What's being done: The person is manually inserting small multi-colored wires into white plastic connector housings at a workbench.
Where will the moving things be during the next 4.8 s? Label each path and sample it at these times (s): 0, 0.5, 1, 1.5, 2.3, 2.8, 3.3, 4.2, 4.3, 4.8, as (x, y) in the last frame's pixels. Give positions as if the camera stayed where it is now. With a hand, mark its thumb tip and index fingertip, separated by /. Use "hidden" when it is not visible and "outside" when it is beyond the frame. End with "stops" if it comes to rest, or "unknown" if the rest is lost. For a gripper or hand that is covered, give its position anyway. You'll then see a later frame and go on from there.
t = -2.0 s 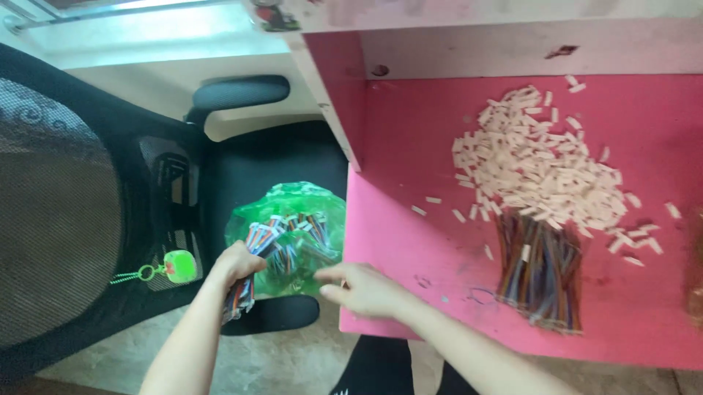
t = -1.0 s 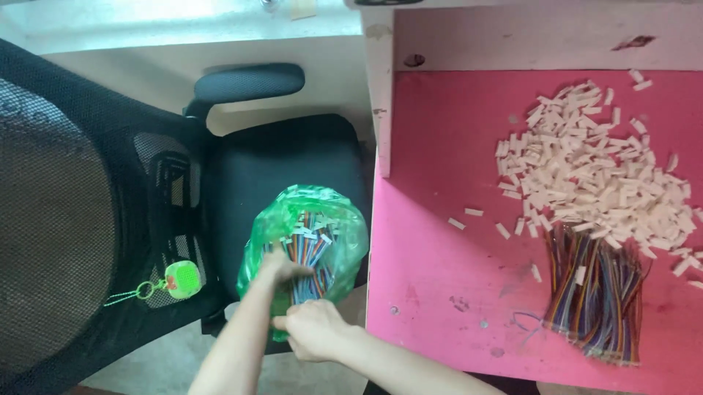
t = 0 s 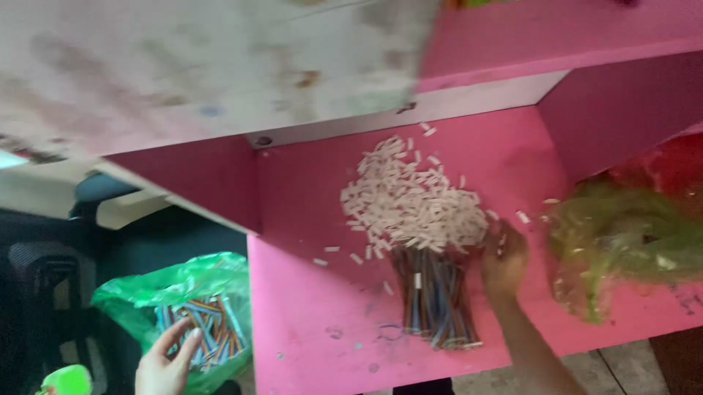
handful of white connector housings: hidden (447, 220) (455, 161) (466, 166) (435, 296) (424, 300) (440, 298) (442, 301) (437, 304) (432, 302)
multicolored ribbon cable: hidden hidden hidden hidden (414, 247) (383, 258) (375, 324) (368, 325) stops
left hand: (198, 331)/(186, 319) (304, 335)/(297, 314) (408, 298)/(384, 288) (407, 294)/(412, 278) (402, 284)/(407, 247) (384, 250)/(393, 250) (407, 283)/(413, 285) (399, 278)/(406, 283) (398, 281)/(405, 285) (390, 278)/(402, 283)
right hand: (484, 231)/(491, 224) (418, 209)/(430, 189) (443, 140)/(441, 135) (479, 147)/(470, 139) (413, 269)/(410, 284) (393, 303)/(394, 316) (417, 258)/(405, 274) (417, 260)/(396, 273) (411, 264)/(391, 272) (412, 261)/(396, 279)

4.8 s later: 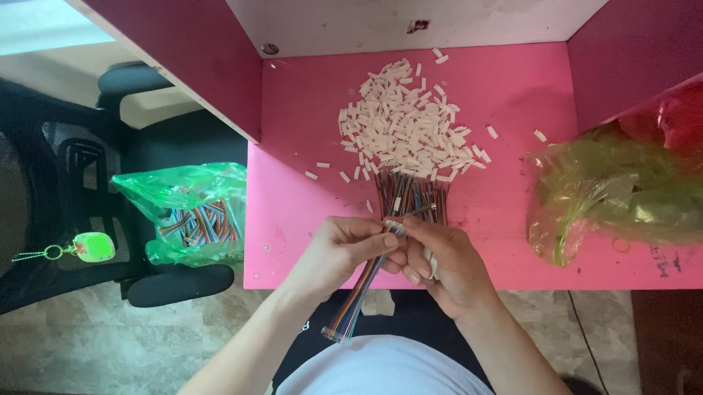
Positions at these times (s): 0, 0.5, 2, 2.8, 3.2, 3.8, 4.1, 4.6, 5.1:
handful of white connector housings: (433, 264) (436, 257) (452, 268) (455, 273) (456, 260) (455, 260) (454, 262) (447, 264) (452, 259)
multicolored ribbon cable: (364, 282) (349, 265) (340, 279) (339, 276) (340, 277) (341, 272) stops
left hand: (390, 236)/(402, 243) (375, 230)/(385, 234) (388, 269)/(390, 279) (394, 267)/(391, 277) (395, 269)/(389, 276) (394, 264)/(392, 271) (400, 269)/(395, 278) (394, 263)/(390, 272) (389, 259)/(391, 276)
right hand: (415, 221)/(397, 238) (435, 231)/(411, 228) (422, 257)/(404, 249) (424, 258)/(408, 248) (416, 260)/(406, 251) (419, 264)/(414, 255) (417, 264)/(410, 256) stops

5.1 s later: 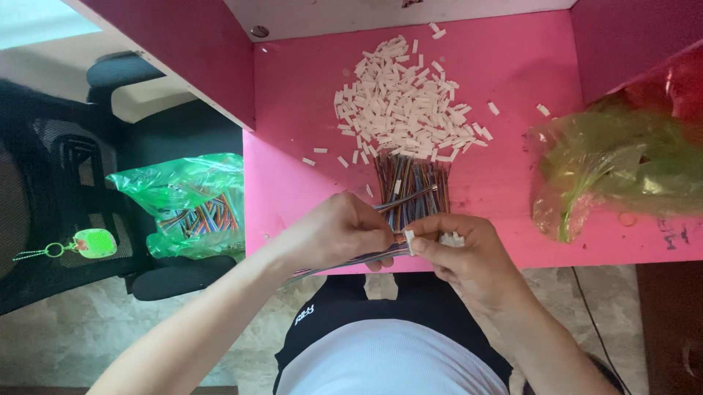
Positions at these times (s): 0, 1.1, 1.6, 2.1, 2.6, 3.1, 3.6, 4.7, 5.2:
handful of white connector housings: (451, 239) (456, 241) (456, 241) (454, 240) (445, 234) (490, 228) (422, 268) (447, 249) (446, 266)
multicolored ribbon cable: (344, 259) (360, 230) (362, 232) (366, 234) (361, 238) (310, 200) (315, 196) stops
multicolored ribbon cable: (404, 200) (404, 200) (404, 200) (404, 200) (404, 200) (404, 200) (412, 209) (439, 179) (397, 246)
white connector housing: (410, 241) (424, 227) (425, 229) (426, 233) (420, 227) (342, 176) stops
left hand: (388, 242)/(390, 259) (391, 233)/(388, 225) (395, 232)/(395, 218) (394, 236)/(395, 221) (397, 237)/(391, 238) (340, 183)/(332, 181) (380, 227)/(377, 230) (419, 235)/(430, 234) (394, 197)/(407, 193)
right hand: (414, 244)/(407, 235) (422, 230)/(417, 224) (424, 230)/(416, 224) (422, 236)/(415, 228) (412, 232)/(409, 226) (487, 195)/(468, 203) (402, 242)/(402, 255) (415, 244)/(416, 257) (408, 260)/(398, 264)

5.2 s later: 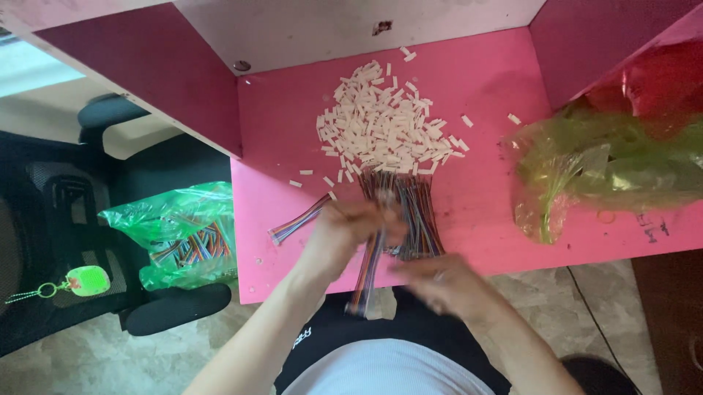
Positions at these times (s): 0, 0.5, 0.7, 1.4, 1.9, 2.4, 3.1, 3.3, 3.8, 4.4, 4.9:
handful of white connector housings: (439, 276) (447, 256) (449, 268) (444, 267) (443, 268) (443, 271) (437, 261) (438, 269) (444, 275) stops
multicolored ribbon cable: (370, 261) (374, 288) (369, 291) (365, 284) (364, 285) (363, 283) (358, 281) (361, 288) (362, 279) (352, 282) (343, 275)
white connector housing: hidden hidden hidden hidden hidden hidden hidden hidden hidden (401, 243) (412, 252)
left hand: (382, 212)/(395, 208) (406, 251)/(415, 254) (404, 251)/(414, 257) (400, 247)/(409, 252) (399, 246)/(409, 250) (398, 246)/(408, 251) (389, 249)/(401, 253) (395, 264)/(407, 269) (396, 250)/(407, 253) (396, 261)/(405, 265) (390, 260)/(392, 271)
right hand: (403, 273)/(393, 278) (420, 223)/(415, 238) (422, 228)/(404, 236) (422, 223)/(413, 240) (426, 225)/(424, 255) (423, 225)/(410, 249) (433, 239)/(400, 222) (420, 246)/(407, 233) (417, 249)/(405, 251) (415, 250)/(399, 244) (423, 248)/(402, 249)

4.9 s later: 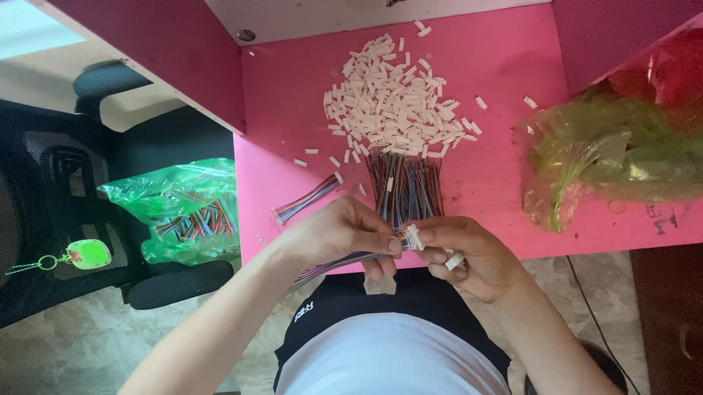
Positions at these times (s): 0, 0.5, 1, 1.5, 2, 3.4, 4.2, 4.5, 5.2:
handful of white connector housings: (454, 259) (456, 263) (457, 257) (460, 257) (449, 248) (481, 232) (446, 260) (437, 253) (461, 244)
multicolored ribbon cable: (348, 259) (345, 257) (344, 257) (348, 258) (349, 253) (312, 197) stops
multicolored ribbon cable: hidden hidden hidden hidden hidden hidden (409, 189) (394, 211) (384, 273)
white connector housing: (415, 237) (413, 239) (411, 240) (413, 239) (408, 233) (343, 174) stops
left hand: (396, 245)/(397, 255) (395, 245)/(393, 255) (393, 249)/(389, 261) (398, 246)/(397, 253) (394, 241)/(393, 251) (389, 216)/(379, 201) (412, 228)/(425, 227) (389, 190)/(403, 193) (420, 232)/(425, 236)
right hand: (428, 233)/(407, 234) (427, 236)/(411, 231) (421, 242)/(409, 231) (423, 237)/(413, 230) (409, 244)/(405, 236) (476, 197)/(461, 200) (420, 239)/(415, 242) (409, 254)/(409, 261) (440, 205)/(441, 227)

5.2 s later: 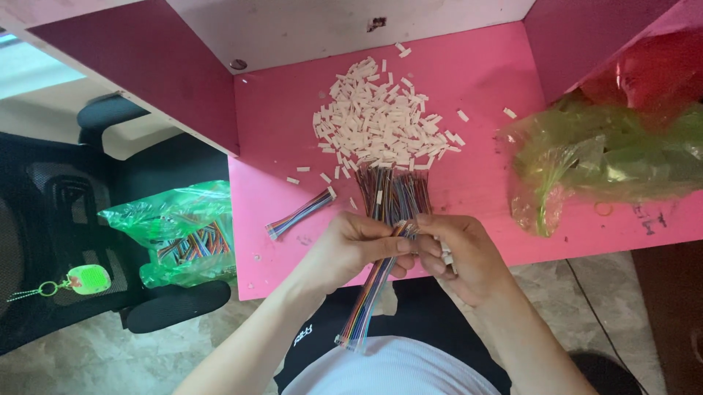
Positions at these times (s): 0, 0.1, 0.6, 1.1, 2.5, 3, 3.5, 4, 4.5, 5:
handful of white connector housings: (446, 255) (445, 257) (444, 256) (443, 256) (438, 258) (433, 254) (431, 252) (427, 255) (423, 257) (420, 252)
multicolored ribbon cable: (372, 286) (373, 287) (370, 284) (372, 280) (372, 282) (364, 292) (365, 289) (365, 292) (357, 280) (355, 276)
left hand: (404, 244)/(410, 248) (406, 245)/(409, 251) (401, 243)/(406, 248) (399, 236)/(405, 241) (396, 236)/(405, 239) (396, 241)/(406, 247) (391, 238)/(401, 244) (401, 237)/(413, 246) (390, 230)/(402, 241) (390, 245)/(401, 248)
right hand: (424, 217)/(426, 239) (423, 217)/(428, 238) (422, 217)/(428, 236) (423, 220)/(415, 230) (421, 212)/(417, 236) (409, 206)/(405, 233) (416, 209)/(407, 235) (406, 213)/(391, 222) (409, 215)/(393, 226) (406, 230)/(390, 224)

